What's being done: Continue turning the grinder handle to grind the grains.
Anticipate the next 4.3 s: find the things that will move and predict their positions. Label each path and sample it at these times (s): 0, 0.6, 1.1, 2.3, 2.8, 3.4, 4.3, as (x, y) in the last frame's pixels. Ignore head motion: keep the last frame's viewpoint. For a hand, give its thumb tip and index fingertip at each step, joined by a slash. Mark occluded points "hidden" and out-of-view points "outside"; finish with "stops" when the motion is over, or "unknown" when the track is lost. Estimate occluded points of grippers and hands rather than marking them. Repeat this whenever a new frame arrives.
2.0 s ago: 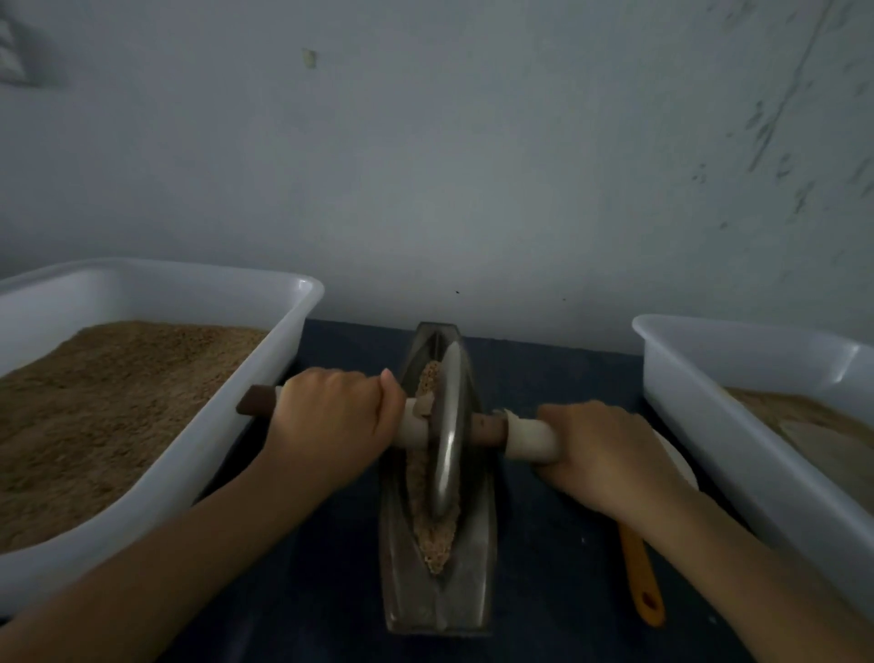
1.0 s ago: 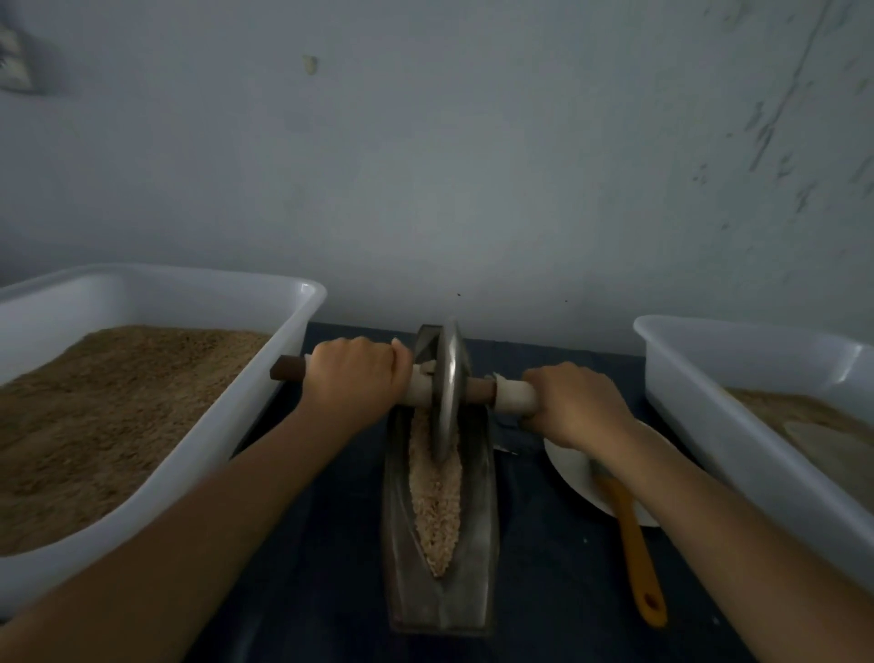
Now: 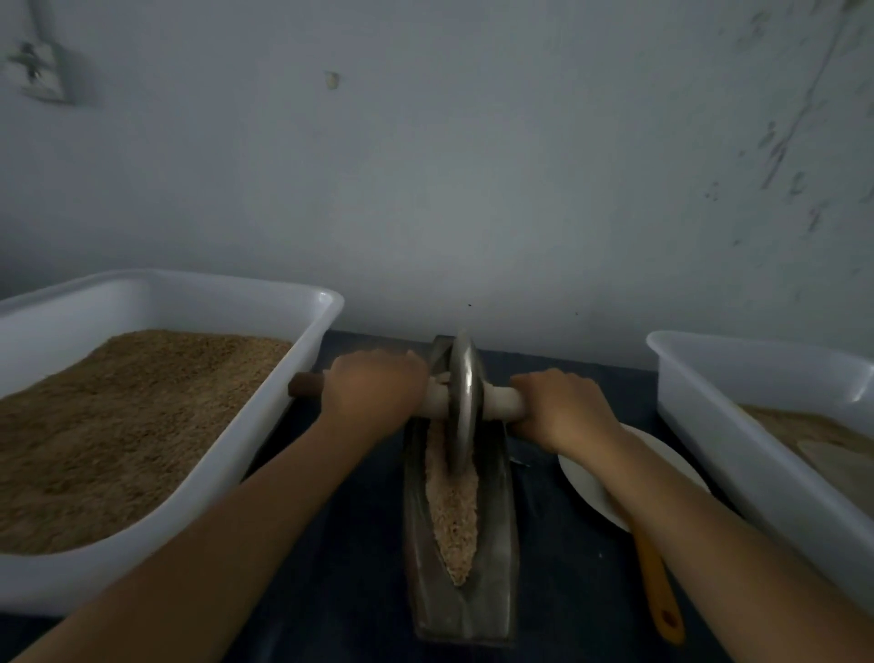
metal grinding wheel with wooden handle: (464, 401) (469, 440) (466, 391) (461, 384) (465, 451) (460, 394) (459, 436)
left hand: (395, 381)/(413, 335) (363, 432)/(389, 370) (396, 362)/(412, 324) (394, 358)/(410, 319) (405, 395)/(376, 437) (380, 377)/(395, 333) (381, 417)/(405, 355)
right hand: (507, 415)/(509, 406) (513, 460)/(530, 457) (513, 412)/(515, 402) (513, 399)/(514, 393) (515, 465)/(521, 453) (513, 410)/(515, 401) (513, 450)/(519, 445)

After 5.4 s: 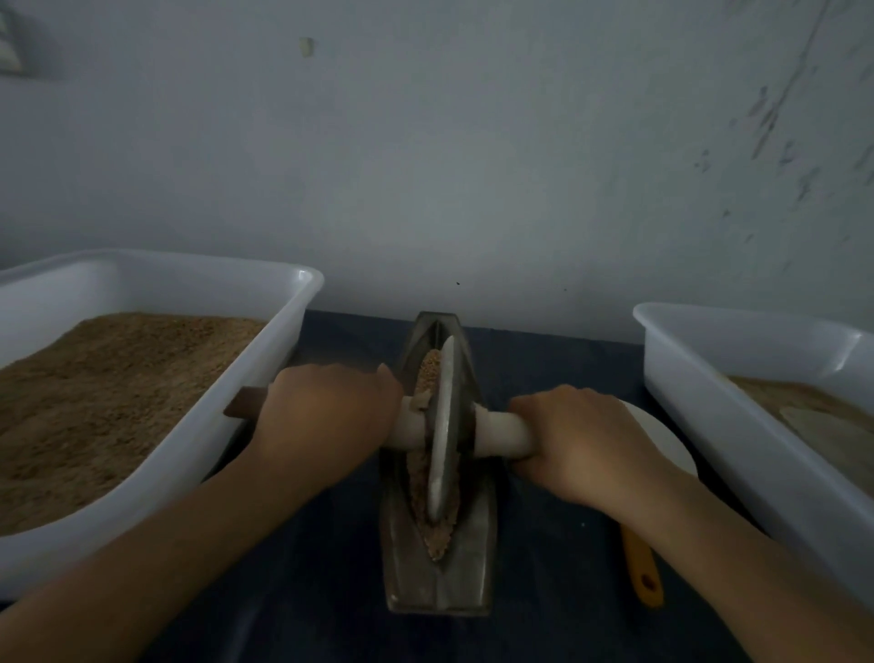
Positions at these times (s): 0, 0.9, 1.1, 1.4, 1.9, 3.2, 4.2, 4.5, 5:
metal grinding wheel with wooden handle: (447, 428) (447, 403) (447, 428) (443, 396) (443, 373) (443, 385) (448, 363) (442, 415) (443, 386)
left hand: (347, 426)/(359, 386) (386, 376)/(404, 332) (355, 417)/(363, 375) (350, 403)/(373, 333) (376, 354)/(392, 309) (371, 371)/(393, 320) (375, 340)/(390, 297) (372, 399)/(384, 345) (368, 362)/(391, 308)
right hand: (497, 445)/(504, 440) (488, 423)/(498, 414) (495, 449)/(514, 448) (489, 413)/(493, 401) (487, 385)/(490, 373) (494, 404)/(499, 390) (492, 381)/(495, 370) (488, 429)/(495, 416) (494, 409)/(494, 395)

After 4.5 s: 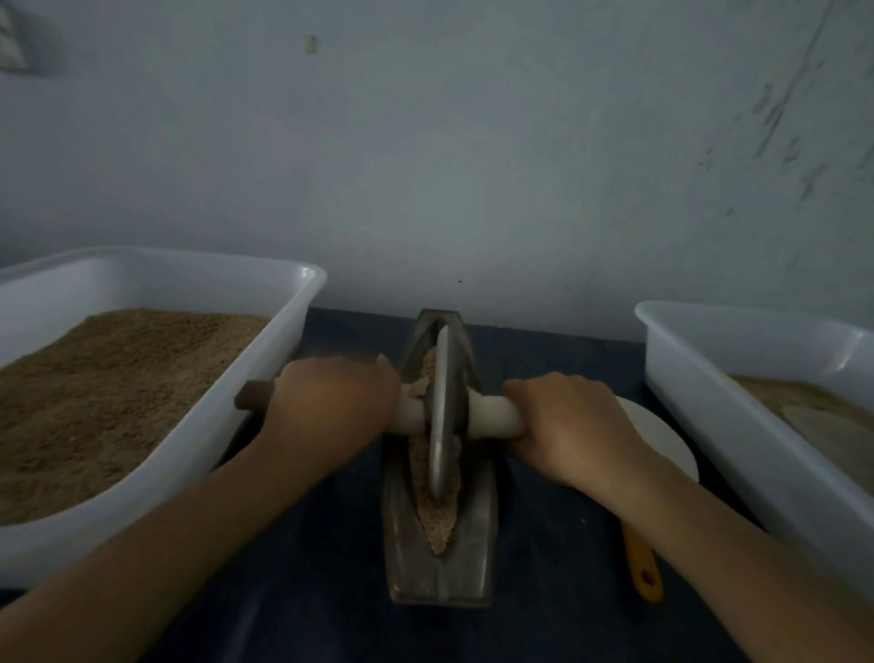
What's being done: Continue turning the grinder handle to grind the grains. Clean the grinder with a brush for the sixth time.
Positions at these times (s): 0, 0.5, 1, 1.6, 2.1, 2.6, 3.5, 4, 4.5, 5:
metal grinding wheel with wooden handle: (444, 411) (444, 383) (448, 362) (446, 363) (446, 363) (446, 363) (445, 362) (446, 362) (446, 372) (443, 407)
orange-handled brush: (635, 543) (635, 543) (635, 543) (635, 543) (617, 497) (572, 319) (443, 426) (455, 415) (615, 306) (492, 274)
left hand: (374, 395)/(386, 342) (370, 359)/(393, 305) (414, 351)/(392, 343) (376, 376)/(400, 332) (376, 379)/(399, 336) (381, 375)/(402, 332) (382, 370)/(402, 331) (383, 368)/(403, 330) (385, 375)/(406, 344) (359, 445)/(400, 379)
right hand: (489, 426)/(496, 413) (495, 405)/(495, 392) (490, 389)/(499, 384) (516, 400)/(498, 283) (621, 577)/(596, 547) (590, 215)/(576, 261) (439, 347)/(457, 391) (457, 335)/(475, 374) (672, 247)/(648, 280) (502, 257)/(511, 276)

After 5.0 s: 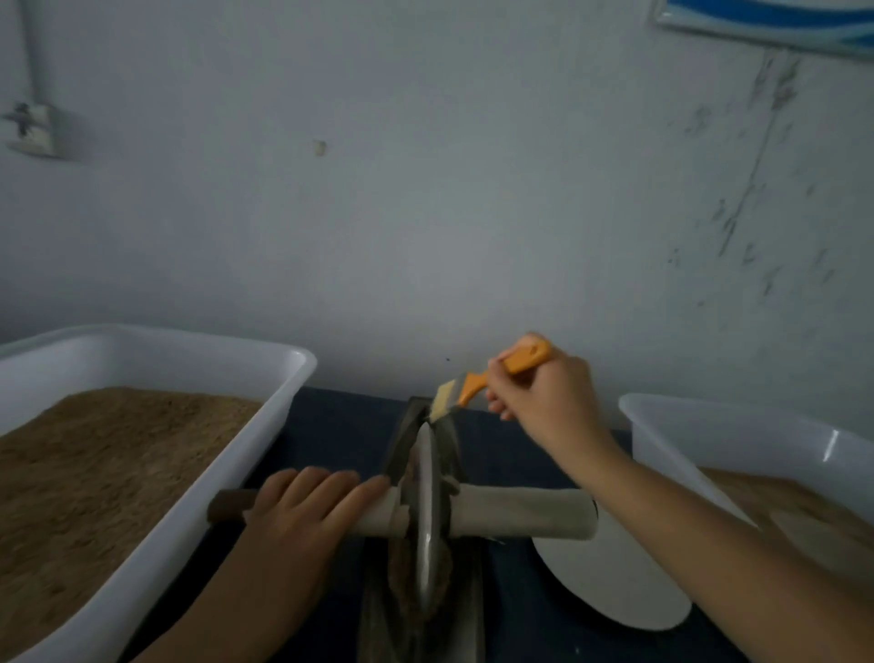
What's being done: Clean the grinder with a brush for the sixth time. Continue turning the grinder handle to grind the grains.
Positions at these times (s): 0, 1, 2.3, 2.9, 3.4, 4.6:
metal grinding wheel with wooden handle: (429, 513) (429, 522) (426, 514) (427, 515) (435, 450) (433, 446)
orange-handled brush: (481, 380) (469, 416) (631, 597) outside stops
left hand: (338, 553)/(386, 483) (338, 541)/(384, 483) (320, 552)/(384, 480) (324, 577)/(367, 489) (388, 439)/(386, 421) (376, 449)/(383, 414)
right hand: (490, 359)/(499, 379) (468, 388)/(476, 414) (654, 648)/(595, 585) (507, 591)/(494, 502) (491, 464)/(497, 453) (487, 449)/(489, 442)

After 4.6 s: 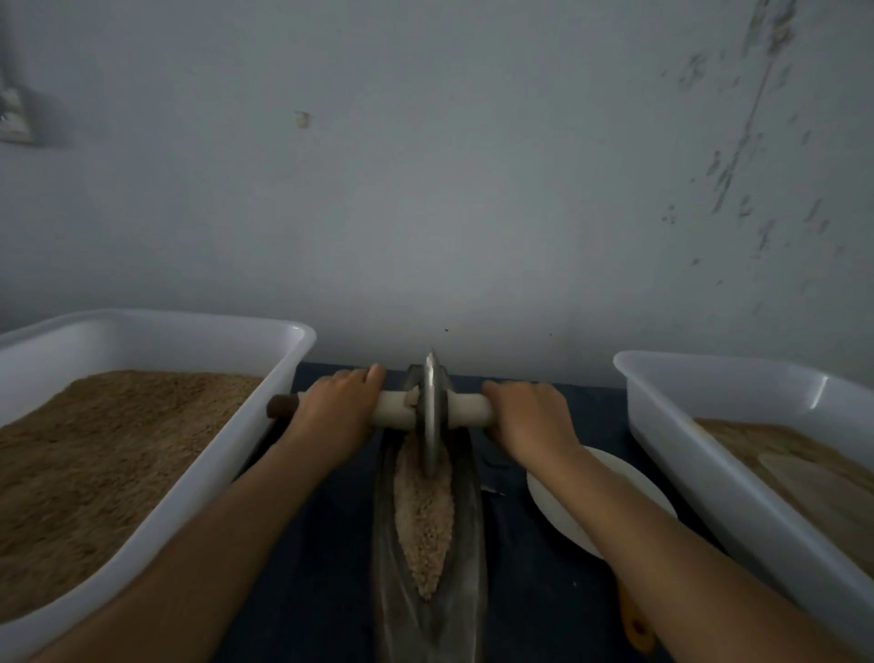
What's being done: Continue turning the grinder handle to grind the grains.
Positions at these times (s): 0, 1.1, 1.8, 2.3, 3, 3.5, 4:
metal grinding wheel with wooden handle: (433, 410) (431, 406) (436, 471) (439, 419) (434, 452) (432, 435) (434, 473)
left hand: (378, 416)/(383, 382) (371, 406)/(368, 386) (369, 473)/(376, 439) (377, 416)/(377, 395) (370, 450)/(375, 420) (371, 437)/(372, 413) (371, 470)/(376, 440)
right hand: (485, 410)/(487, 403) (481, 405)/(486, 401) (491, 475)/(494, 461) (488, 427)/(488, 415) (488, 461)/(491, 447) (485, 447)/(488, 431) (494, 481)/(498, 468)

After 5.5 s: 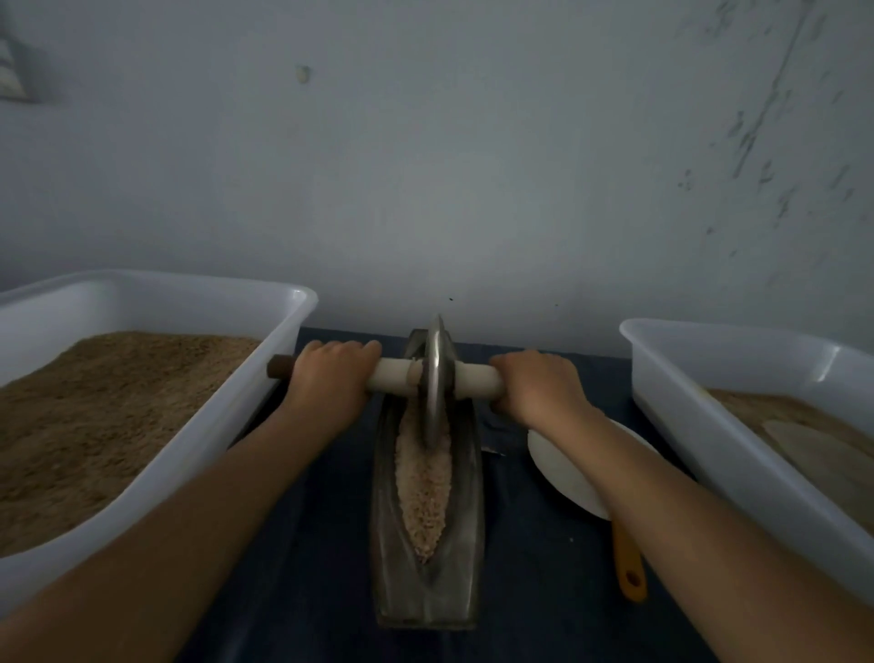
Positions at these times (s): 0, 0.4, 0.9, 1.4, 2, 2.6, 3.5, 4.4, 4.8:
metal grinding wheel with wooden handle: (437, 380) (432, 409) (432, 427) (432, 383) (431, 420) (433, 406) (435, 375) (430, 386) (433, 401)
left hand: (375, 373)/(373, 356) (372, 410)/(375, 381) (374, 423)/(377, 398) (373, 380)/(371, 361) (375, 413)/(374, 395) (372, 405)/(375, 380) (376, 364)/(374, 350) (374, 379)/(372, 361) (373, 400)/(376, 375)
right hand: (495, 390)/(493, 383) (490, 416)/(493, 404) (495, 436)/(501, 429) (493, 390)/(492, 385) (495, 432)/(501, 425) (493, 419)/(495, 409) (495, 385)/(492, 380) (493, 399)/(493, 391) (491, 410)/(495, 407)

